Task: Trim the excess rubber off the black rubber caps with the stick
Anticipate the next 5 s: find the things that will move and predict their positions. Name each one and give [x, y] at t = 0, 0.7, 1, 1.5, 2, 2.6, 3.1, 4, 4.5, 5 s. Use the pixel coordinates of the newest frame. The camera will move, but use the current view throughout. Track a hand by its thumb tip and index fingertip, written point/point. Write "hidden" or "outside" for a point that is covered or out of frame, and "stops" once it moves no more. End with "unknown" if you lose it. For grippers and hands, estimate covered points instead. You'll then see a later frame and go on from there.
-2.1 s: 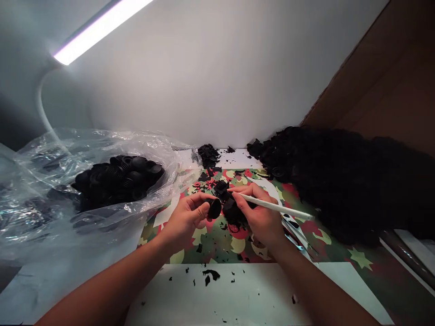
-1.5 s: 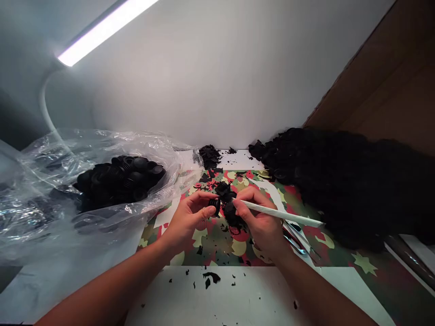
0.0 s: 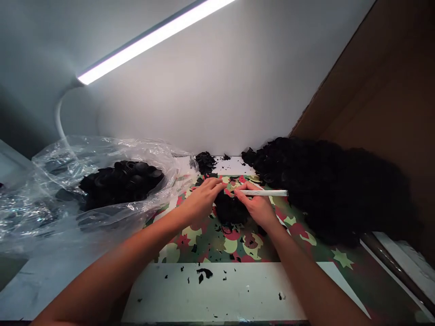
white flat stick: [262, 193] [254, 206] [254, 217] [242, 235] [264, 197] [254, 221] [250, 202] [254, 217] [253, 212] [265, 210]
black rubber cap: hidden [212, 200] [211, 205] [209, 206] [213, 204] [210, 207] [211, 205] [206, 210] [211, 206] [213, 203]
left hand: [211, 199]/[230, 192] [215, 203]/[211, 190] [212, 201]/[208, 197] [212, 202]/[205, 194] [211, 202]/[208, 193] [215, 208]/[205, 202] [215, 208]/[203, 202] [216, 210]/[206, 209] [218, 211]/[207, 206] [211, 198]/[205, 197]
right hand: [235, 189]/[237, 196] [225, 196]/[225, 206] [221, 202]/[222, 211] [218, 205]/[216, 211] [235, 190]/[238, 199] [221, 204]/[219, 211] [228, 194]/[231, 203] [220, 206]/[220, 215] [229, 196]/[223, 203] [230, 196]/[232, 203]

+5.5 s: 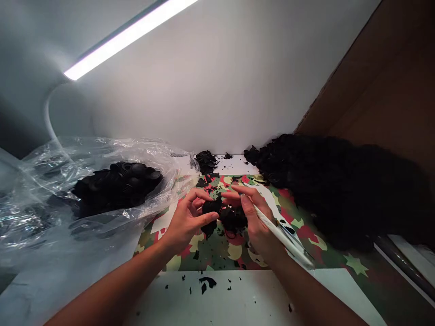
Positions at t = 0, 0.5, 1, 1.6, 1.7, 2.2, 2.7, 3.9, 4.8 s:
white flat stick: [279, 234] [250, 242] [253, 238] [232, 235] [232, 236] [254, 219] [268, 243] [269, 225] [260, 242]
black rubber cap: [211, 210] [216, 211] [209, 212] [221, 219] [221, 218] [208, 216] stops
left hand: [218, 213]/[210, 202] [220, 216]/[217, 202] [215, 209]/[209, 209] [216, 219]/[226, 223] [215, 226]/[228, 232] [216, 215]/[214, 216] [212, 212]/[213, 212] [217, 220]/[218, 219] [216, 219]/[214, 220]
right hand: [241, 196]/[230, 191] [223, 206]/[224, 211] [222, 208]/[219, 203] [227, 213]/[229, 215] [228, 209]/[230, 213] [236, 193]/[228, 194] [224, 217]/[223, 219] [233, 201]/[230, 208] [220, 222]/[218, 229]

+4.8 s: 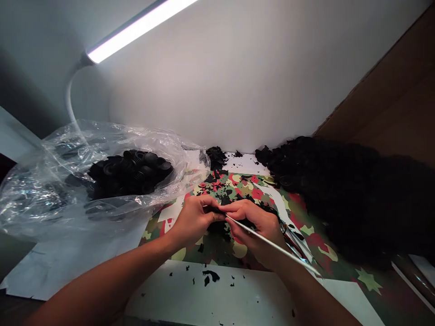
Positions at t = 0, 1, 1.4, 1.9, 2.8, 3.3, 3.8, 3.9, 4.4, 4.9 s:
white flat stick: [273, 244] [279, 243] [266, 250] [248, 275] [287, 242] [275, 253] [274, 237] [281, 214] [303, 226] [282, 244]
black rubber cap: [216, 212] [216, 214] [213, 217] [212, 218] [223, 212] [217, 214] [219, 215] [221, 210] [224, 201] [225, 203]
left hand: [226, 216]/[224, 216] [223, 221]/[224, 218] [216, 222]/[218, 223] [215, 223]/[218, 225] [225, 213]/[224, 207] [225, 216]/[222, 213] [229, 216]/[226, 211] [230, 215]/[227, 204] [221, 200]/[226, 190] [226, 205]/[226, 192]
right hand: [231, 219]/[229, 226] [232, 217]/[232, 224] [225, 224]/[222, 229] [223, 225]/[213, 226] [239, 212]/[237, 215] [231, 219]/[226, 223] [240, 205]/[235, 208] [242, 199]/[240, 205] [253, 197]/[253, 204] [236, 213]/[237, 221]

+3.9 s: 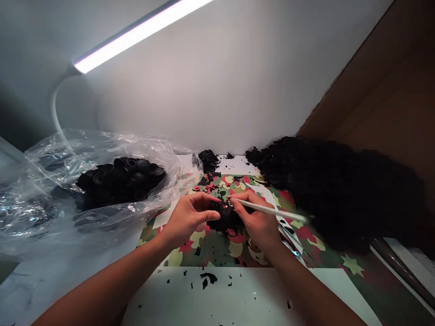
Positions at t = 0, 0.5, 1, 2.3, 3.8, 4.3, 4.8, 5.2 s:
white flat stick: [271, 210] [290, 218] [272, 237] [274, 210] [227, 234] [246, 238] [267, 209] [303, 223]
black rubber cap: [215, 211] [217, 202] [218, 204] [207, 196] [210, 208] hidden hidden hidden
left hand: [223, 215]/[221, 205] [214, 201]/[218, 191] [219, 205]/[219, 193] [213, 202]/[205, 191] [205, 191]/[210, 202] [226, 220]/[222, 203] [222, 217]/[218, 207] [222, 212]/[218, 211]
right hand: [235, 199]/[233, 204] [244, 196]/[245, 202] [229, 212]/[230, 220] [249, 193]/[250, 202] [225, 217]/[236, 228] [222, 215]/[225, 226] [228, 209]/[234, 226] [273, 197]/[237, 206]

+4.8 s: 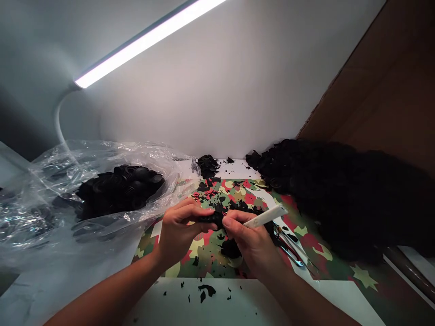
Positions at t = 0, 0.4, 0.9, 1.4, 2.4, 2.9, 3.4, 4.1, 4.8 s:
white flat stick: [264, 217] [300, 233] [283, 257] [280, 241] [273, 238] [268, 234] [263, 231] [268, 218] [260, 232]
black rubber cap: [213, 219] [207, 217] [214, 215] [214, 221] [213, 224] [212, 226] [212, 228] [213, 239] [210, 231]
left hand: [217, 226]/[213, 215] [218, 221]/[215, 219] [218, 220]/[212, 217] [221, 223]/[218, 222] [220, 224]/[214, 224] [221, 221]/[208, 222] [221, 225]/[208, 226] [225, 237]/[211, 235] [222, 232]/[209, 232]
right hand: [223, 218]/[230, 235] [267, 206]/[232, 215] [229, 221]/[221, 215] [228, 221]/[235, 228] [227, 224]/[231, 235] [231, 210]/[229, 215] [222, 224]/[226, 233] [233, 205]/[237, 214] [218, 227]/[223, 237]

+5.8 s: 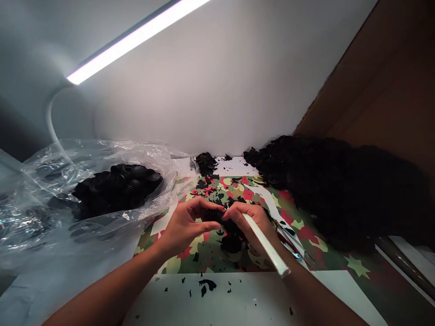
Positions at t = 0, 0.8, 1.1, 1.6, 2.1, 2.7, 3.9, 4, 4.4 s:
white flat stick: [265, 244] [251, 232] [273, 234] [257, 225] [254, 236] [246, 235] [282, 219] [280, 215] [274, 229]
black rubber cap: [215, 216] [211, 206] [208, 205] [212, 209] [216, 207] [217, 214] hidden hidden hidden
left hand: [224, 227]/[218, 212] [210, 211]/[210, 204] [202, 199]/[213, 203] [208, 208]/[214, 193] [210, 208]/[220, 195] [220, 223]/[212, 184] [212, 204]/[207, 189] [213, 206]/[206, 189] [214, 214]/[209, 192]
right hand: [227, 209]/[226, 224] [232, 197]/[230, 209] [239, 194]/[238, 214] [238, 193]/[231, 194] [234, 199]/[232, 206] [230, 202]/[227, 202] [249, 189]/[231, 189] [246, 190]/[228, 192] [235, 200]/[222, 199]

